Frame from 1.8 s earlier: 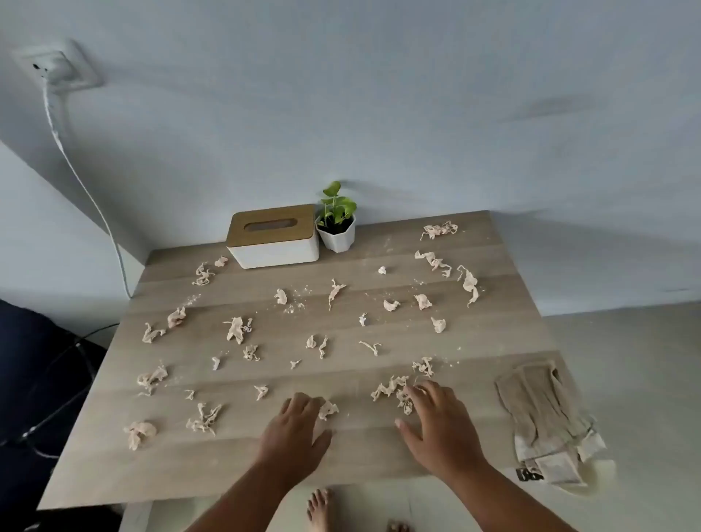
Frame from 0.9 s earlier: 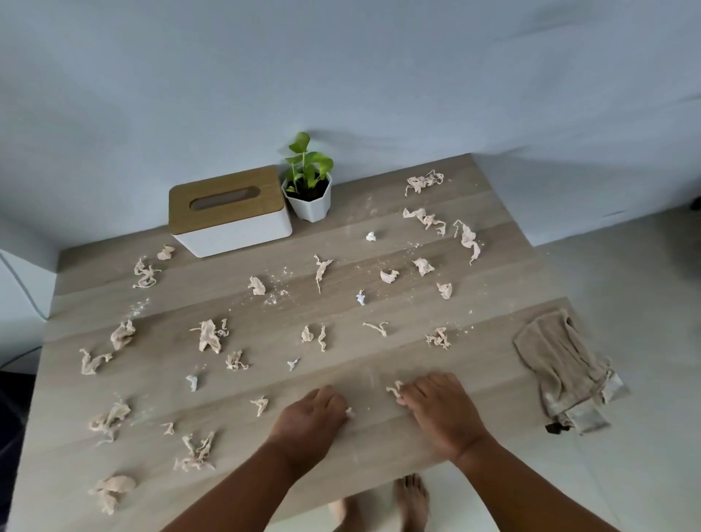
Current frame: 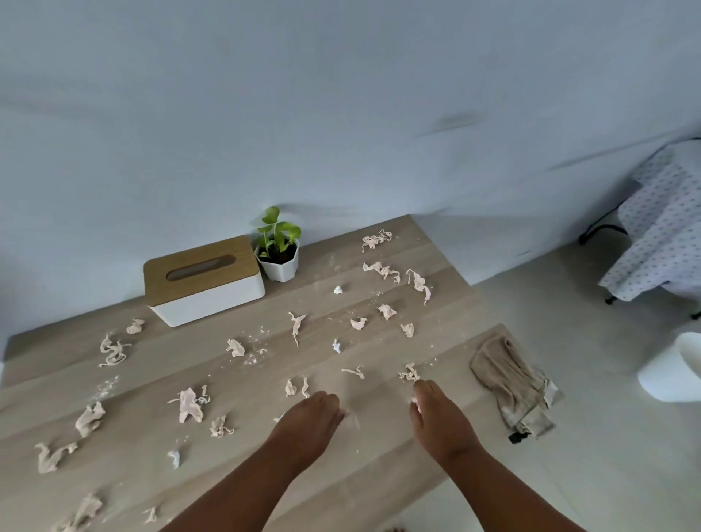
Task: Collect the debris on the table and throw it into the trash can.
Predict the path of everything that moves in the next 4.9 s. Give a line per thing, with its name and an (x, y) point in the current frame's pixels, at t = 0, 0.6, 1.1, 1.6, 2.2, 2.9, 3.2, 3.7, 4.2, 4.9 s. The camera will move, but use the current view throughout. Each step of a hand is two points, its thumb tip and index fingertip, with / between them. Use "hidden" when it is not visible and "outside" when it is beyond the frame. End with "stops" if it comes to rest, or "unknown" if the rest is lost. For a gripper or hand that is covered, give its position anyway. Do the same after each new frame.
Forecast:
left hand: (344, 417)/(330, 419) (326, 394)/(340, 381) (352, 367)/(337, 360) (364, 369)/(332, 342) (344, 376)/(336, 364) (339, 365)/(331, 374) (343, 381)/(336, 381) (330, 364)/(330, 360) (342, 367)/(337, 368) (363, 320)/(354, 315)
right hand: (414, 405)/(416, 400) (429, 390)/(431, 391) (422, 375)/(425, 376) (401, 381)/(420, 367) (418, 369)/(424, 369) (415, 365)/(425, 372) (430, 380)/(421, 368) (407, 365)/(421, 370) (414, 347)/(423, 349) (401, 333)/(413, 324)

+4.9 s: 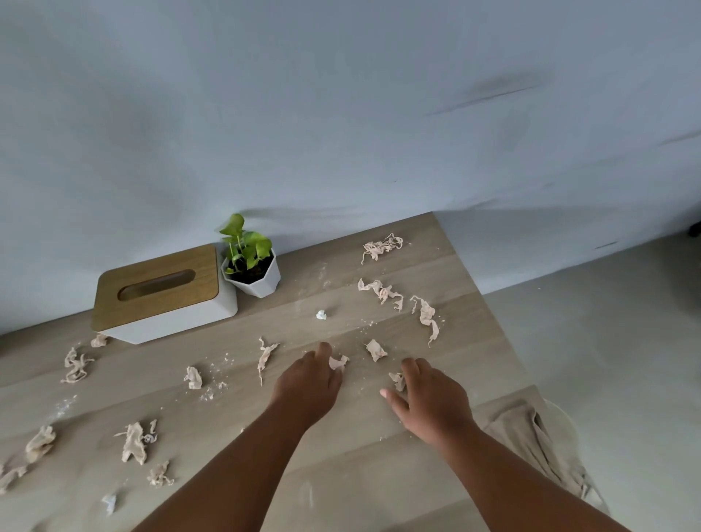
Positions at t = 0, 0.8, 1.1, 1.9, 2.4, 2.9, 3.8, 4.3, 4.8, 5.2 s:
long beige scrap: (426, 315) (426, 315) (426, 315) (426, 315) (426, 315) (426, 315) (420, 311) (417, 303) stops
twisted beige scrap: (381, 292) (381, 292) (381, 292) (381, 292) (381, 292) (381, 292) (380, 287) (337, 279) hidden hidden
left hand: (338, 365)/(330, 356) (331, 350)/(328, 353) (319, 333)/(317, 335) (325, 311)/(314, 312) (320, 319)/(320, 308) (343, 320)/(349, 316) (378, 286)/(368, 280) (330, 281)/(335, 286) (343, 261)/(347, 267) (376, 254)/(370, 238)
right hand: (385, 389)/(405, 374) (434, 368)/(421, 343) (428, 343)/(423, 333) (366, 353)/(379, 349) (396, 356)/(387, 341) (421, 338)/(426, 335) (430, 315)/(439, 319) (430, 314)/(428, 306) (405, 321)/(432, 326) (399, 317)/(423, 323)

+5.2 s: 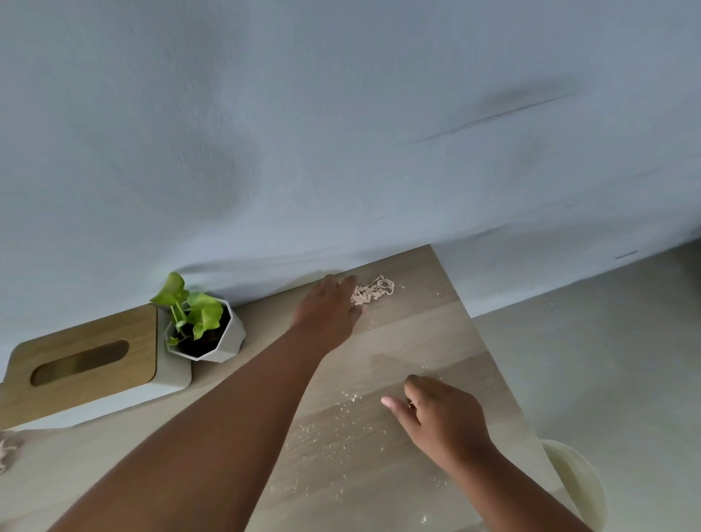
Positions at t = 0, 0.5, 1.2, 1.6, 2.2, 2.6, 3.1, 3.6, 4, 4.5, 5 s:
long beige scrap: (404, 371) (400, 368) (397, 388) (413, 405) hidden hidden hidden hidden hidden hidden hidden
tangled beige string clump: (372, 291) (377, 293) (343, 323) (349, 321) (337, 345) (328, 363) (315, 389) outside outside outside outside
left hand: (361, 306)/(353, 284) (369, 304)/(360, 291) (342, 326)/(329, 331) (340, 324)/(344, 314) (360, 307)/(360, 292) (372, 318)/(361, 315) (317, 384)/(309, 395) (298, 520)/outside outside outside outside
right hand: (388, 399)/(419, 407) (415, 382)/(412, 366) (399, 375)/(411, 388) (426, 417)/(419, 411) (402, 398)/(424, 409) (402, 412)/(425, 418) (418, 399)/(421, 438) (421, 522)/outside outside outside outside

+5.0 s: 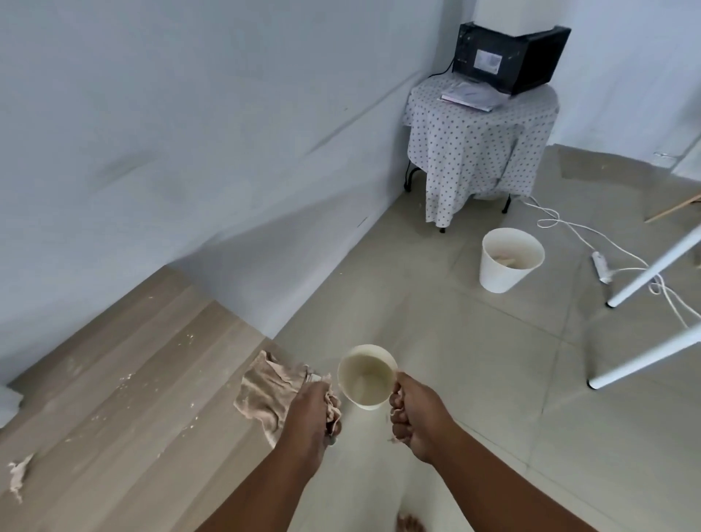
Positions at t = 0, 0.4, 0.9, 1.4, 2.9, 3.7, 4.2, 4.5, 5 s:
stringy beige debris clump: (394, 417) (412, 367) (405, 323) (407, 318) hidden hidden hidden hidden hidden
tangled beige string clump: (332, 409) (360, 374) (357, 326) (368, 331) hidden hidden hidden hidden hidden
left hand: (330, 385)/(332, 393) (356, 356)/(361, 360) (352, 314)/(355, 318) (365, 327)/(365, 325) (354, 363)/(356, 365) (292, 329)/(294, 328) (190, 491)/(193, 492) outside outside
right hand: (396, 377)/(400, 395) (412, 346)/(414, 354) (405, 308)/(404, 311) (408, 303)/(405, 311) (377, 340)/(374, 340) (334, 300)/(331, 303) (239, 403)/(241, 409) (183, 485)/(183, 490) outside

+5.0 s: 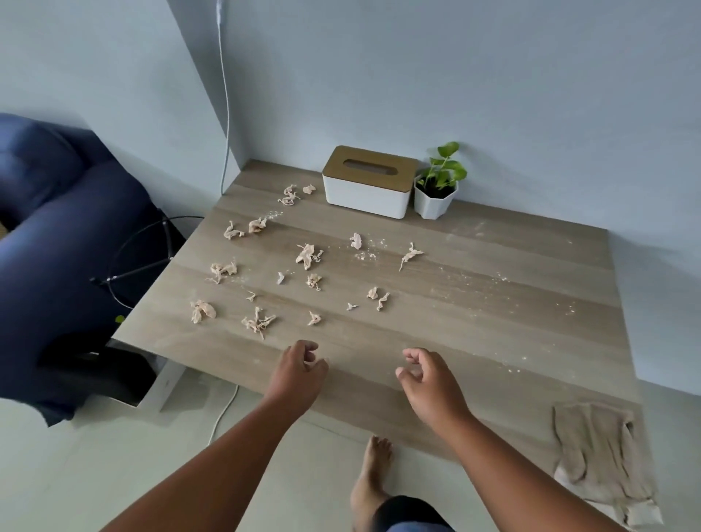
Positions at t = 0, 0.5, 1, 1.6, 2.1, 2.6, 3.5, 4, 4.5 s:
left hand: (325, 361)/(318, 348) (316, 326)/(311, 306) (312, 314)/(308, 313) (344, 297)/(338, 298) (351, 294)/(346, 296) (346, 242)/(341, 246) (365, 244)/(350, 237) (341, 235)/(346, 233) (282, 235)/(277, 241)
right hand: (400, 370)/(402, 354) (368, 326)/(384, 295) (369, 297)/(376, 304) (372, 306)/(392, 303) (387, 278)/(405, 285) (405, 250)/(421, 260) (409, 263)/(418, 261) (406, 261)/(412, 258) (362, 255)/(371, 266)

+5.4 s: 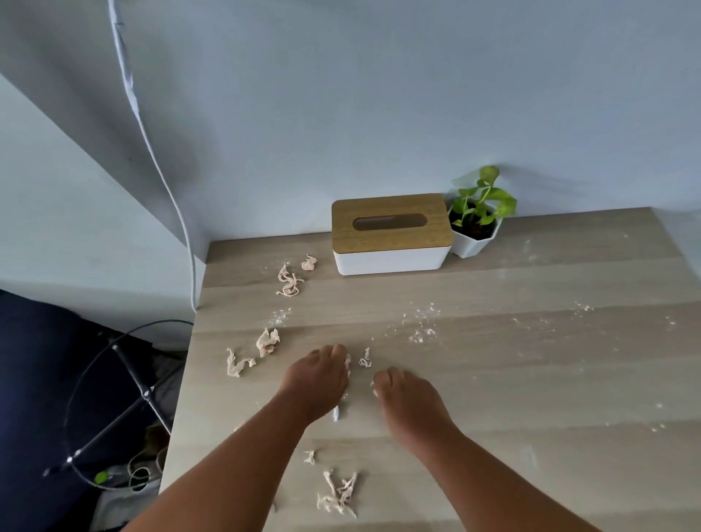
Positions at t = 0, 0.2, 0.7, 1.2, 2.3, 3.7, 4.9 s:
small tangled beige scrap: (375, 386) (383, 367) (379, 372) hidden hidden hidden hidden
bluish white paper scrap: (336, 414) (336, 414) (336, 414) (336, 414) (317, 405) hidden hidden
left hand: (346, 361)/(340, 358) (335, 354)/(326, 360) (308, 359)/(300, 368) (309, 368)/(300, 374) (313, 410)/(309, 407) (305, 450)/(302, 456) (257, 525)/(241, 488)
right hand: (393, 403)/(383, 396) (395, 378)/(385, 374) (368, 371)/(386, 363) (386, 367)/(381, 352) (400, 381)/(394, 377) (390, 377)/(388, 374) (328, 517)/(338, 467)

